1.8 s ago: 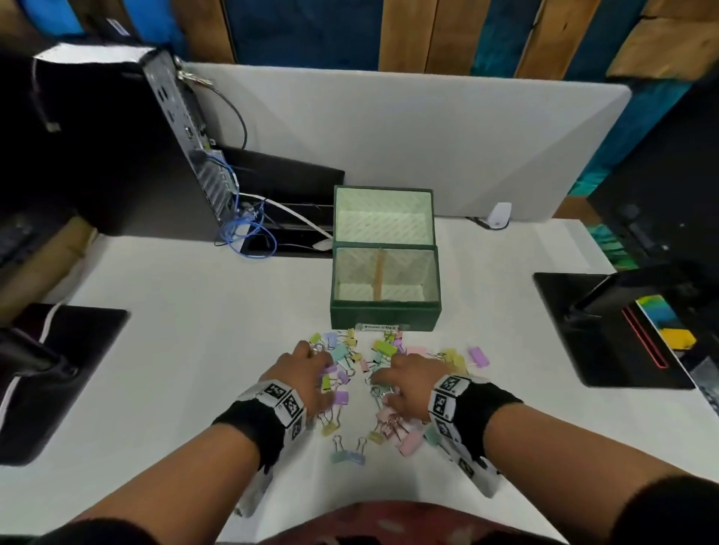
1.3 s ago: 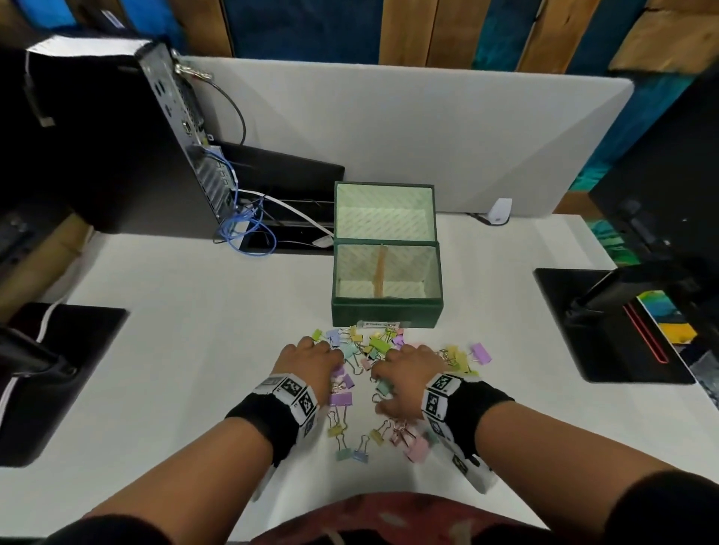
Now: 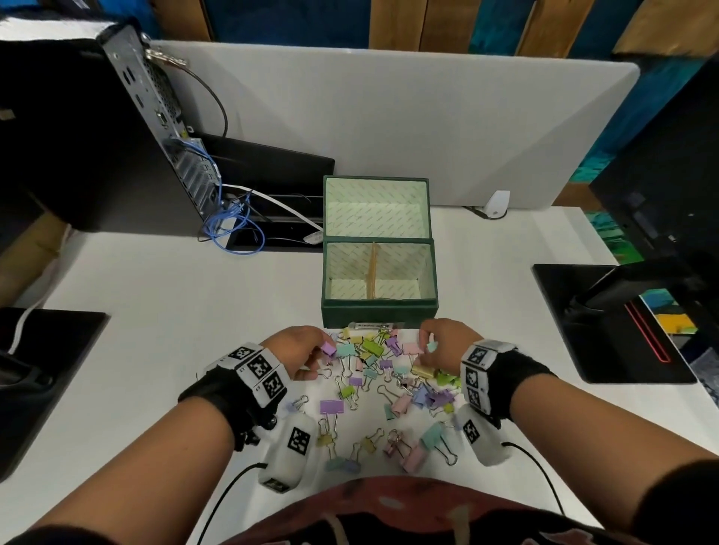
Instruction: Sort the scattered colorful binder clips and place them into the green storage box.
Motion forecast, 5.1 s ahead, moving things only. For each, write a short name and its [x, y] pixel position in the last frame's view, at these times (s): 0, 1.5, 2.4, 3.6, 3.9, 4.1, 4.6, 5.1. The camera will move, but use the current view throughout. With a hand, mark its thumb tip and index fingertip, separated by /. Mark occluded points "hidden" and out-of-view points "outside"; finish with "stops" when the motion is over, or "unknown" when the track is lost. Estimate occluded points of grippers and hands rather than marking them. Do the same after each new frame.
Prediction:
large lime green binder clip: [372, 348] [372, 348] [372, 348] [372, 348] [370, 352] [376, 352] [385, 352] [374, 321]
purple binder clip: [331, 407] hidden [297, 301] [355, 287] stops
mint green binder clip: hidden hidden [339, 349] [305, 365] [307, 367] [307, 367] [313, 369] [306, 322]
left hand: [327, 349]/[337, 353] [349, 406]/[322, 400] [323, 268]/[312, 274] [302, 385]/[306, 351] [296, 388]/[317, 350] [296, 388]/[320, 354] [314, 383]/[320, 358] [313, 338]/[312, 308]
right hand: [415, 361]/[422, 351] [419, 353]/[409, 337] [367, 279]/[373, 270] [383, 363]/[355, 340] [383, 367]/[356, 345] [393, 363]/[363, 346] [400, 360]/[379, 351] [379, 314]/[383, 311]

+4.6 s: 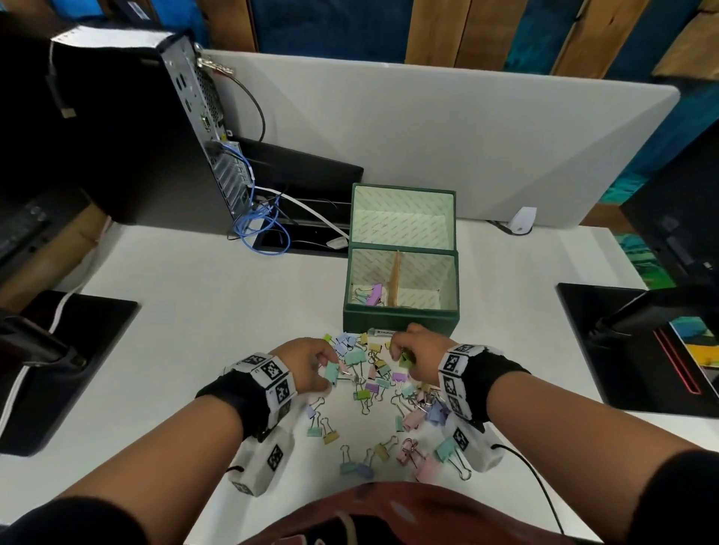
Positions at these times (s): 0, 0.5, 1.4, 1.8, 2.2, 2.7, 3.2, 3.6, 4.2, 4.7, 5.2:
large lime green binder clip: [403, 361] [396, 329] [362, 278] stops
mint green binder clip: [330, 372] [328, 325] [359, 296] [359, 296] [359, 296] [359, 296] hidden hidden hidden hidden hidden
small teal binder clip: hidden hidden hidden [355, 357] [354, 361] [349, 367] [352, 309] [353, 278] hidden hidden hidden
small yellow and purple binder clips: hidden hidden hidden hidden hidden [391, 361] [425, 313] [436, 277] [412, 299] stops
left hand: [331, 386]/[338, 362] [334, 341]/[334, 312] [365, 301]/[365, 263] [352, 364]/[369, 344] [346, 368]/[363, 350] [348, 370]/[357, 359] [360, 320]/[355, 306] [361, 284]/[352, 274] [360, 278]/[362, 267] [338, 385]/[343, 331] [342, 376]/[346, 360]
right hand: [418, 370]/[397, 359] [400, 322]/[405, 319] [414, 357]/[405, 352] [402, 376]/[387, 338] [378, 383]/[371, 346] [391, 371]/[383, 360] [413, 314]/[412, 307] [437, 277]/[436, 270] [434, 283]/[420, 267] [393, 380]/[371, 350] [391, 383]/[375, 362]

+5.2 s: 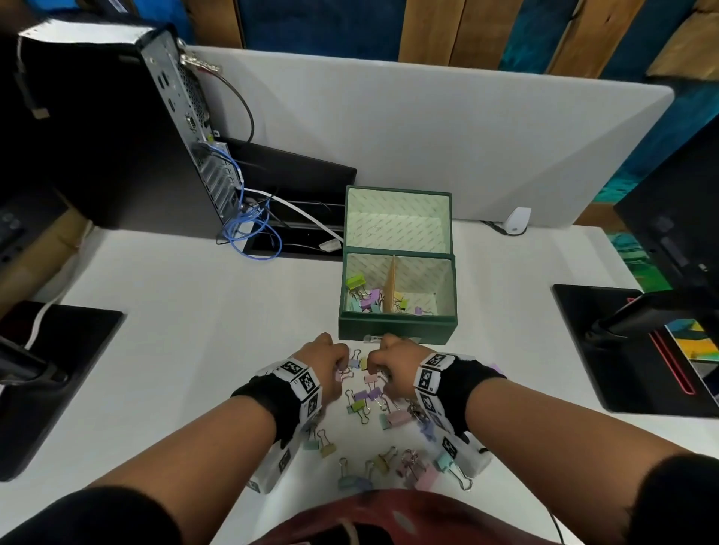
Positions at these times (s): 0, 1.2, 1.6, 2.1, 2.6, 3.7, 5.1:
small lavender binder clip: hidden [326, 368] [361, 327] hidden hidden hidden hidden
left hand: [338, 385]/[342, 369] [332, 385]/[337, 369] [368, 338]/[371, 325] [420, 294]/[413, 259] [311, 432]/[326, 371] [342, 398]/[342, 367] [395, 320]/[399, 317]
right hand: [389, 391]/[372, 370] [404, 348]/[390, 339] [429, 300]/[417, 283] [435, 336]/[422, 334] [376, 376]/[349, 349] [397, 384]/[377, 366] [448, 307]/[424, 279]

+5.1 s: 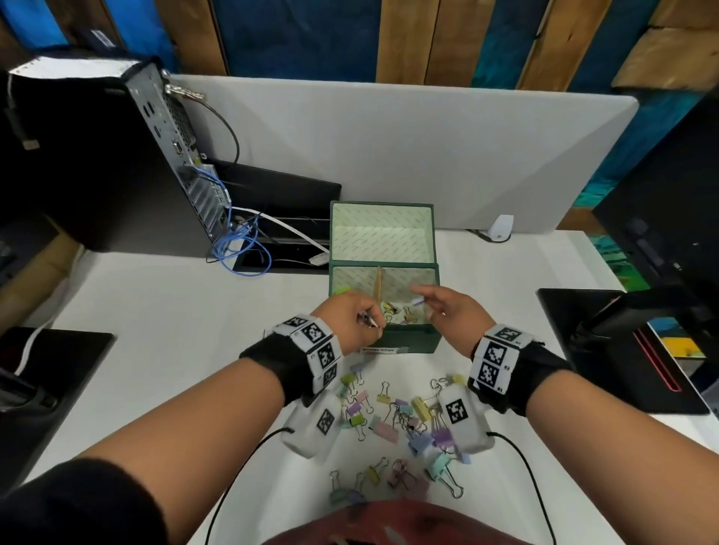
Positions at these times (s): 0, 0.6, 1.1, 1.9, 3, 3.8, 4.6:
left hand: [380, 330]/[383, 327] [375, 331]/[381, 325] [354, 439]/[354, 355] [351, 406]/[358, 383] [376, 353]/[379, 344] [418, 281]/[420, 275] [334, 416]/[342, 374]
right hand: [433, 315]/[409, 289] [433, 340]/[419, 337] [404, 410]/[385, 381] [395, 399]/[382, 381] [404, 388]/[390, 383] [434, 303]/[436, 298] [427, 343]/[413, 345]

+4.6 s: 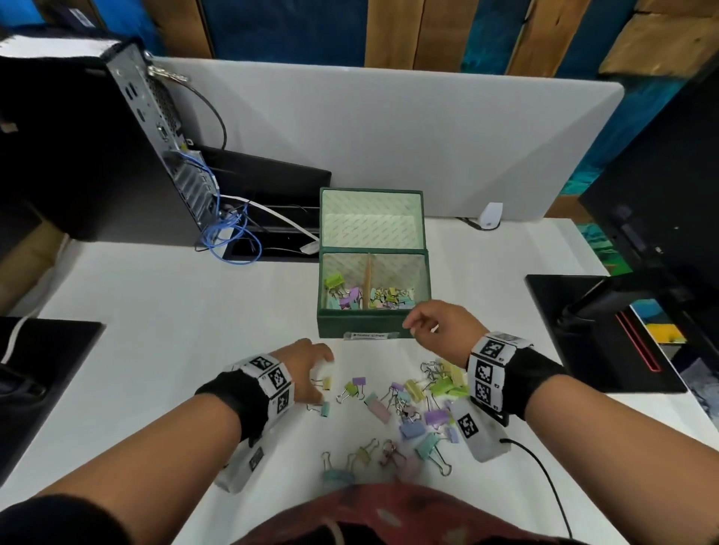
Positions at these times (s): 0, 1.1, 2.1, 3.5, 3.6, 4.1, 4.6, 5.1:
small lime and teal binder clips: [351, 389] [350, 393] [314, 390] [303, 384] [304, 382] [304, 376] [366, 315] [390, 294]
small purple binder clip: [397, 388] [397, 386] [360, 399] [381, 369] [383, 357] [383, 362] [410, 359] [427, 310]
left hand: [325, 400]/[333, 360] [348, 406]/[363, 377] [313, 402]/[317, 390] [295, 387]/[301, 380] [297, 387]/[302, 380] [298, 381]/[302, 373] [369, 320]/[365, 310] [387, 262]/[394, 260]
right hand: [416, 327]/[403, 329] [402, 389]/[392, 385] [363, 406]/[357, 398] [392, 366]/[379, 364] [390, 366]/[374, 355] [393, 381]/[371, 363] [410, 373]/[401, 372] [431, 317]/[422, 313]

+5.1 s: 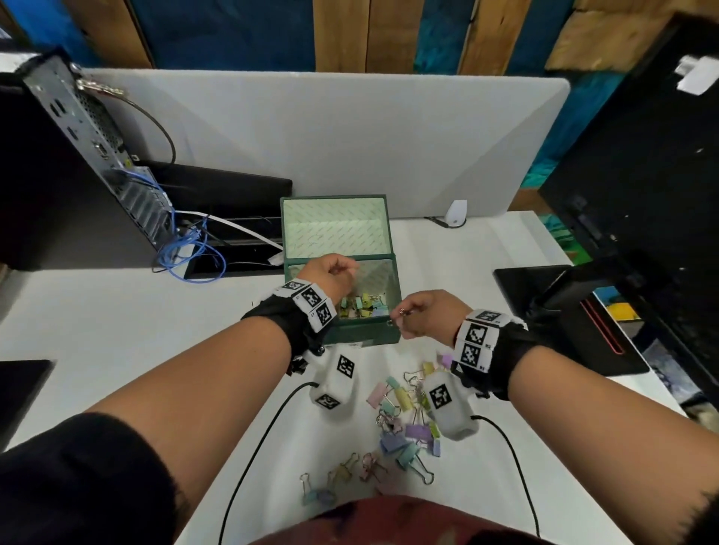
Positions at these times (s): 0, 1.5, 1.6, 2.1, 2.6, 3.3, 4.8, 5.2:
large pink binder clip: hidden [380, 447] [379, 434] [374, 374] [354, 362] [350, 356] [312, 310] [312, 310]
yellow binder clip: [344, 472] [333, 455] [332, 443] [327, 426] [321, 409] stops
left hand: [354, 271]/[361, 268] [333, 472]/[348, 446] [330, 452]/[343, 433] [354, 392]/[349, 386] [360, 365]/[340, 374] [348, 340]/[348, 350] [314, 301]/[307, 275] [290, 435]/[310, 376]
right hand: [402, 323]/[393, 320] [377, 447]/[362, 429] [380, 426]/[365, 415] [385, 372]/[386, 362] [370, 359]/[383, 363] [361, 350]/[375, 361] [404, 351]/[387, 355] [377, 397]/[363, 374]

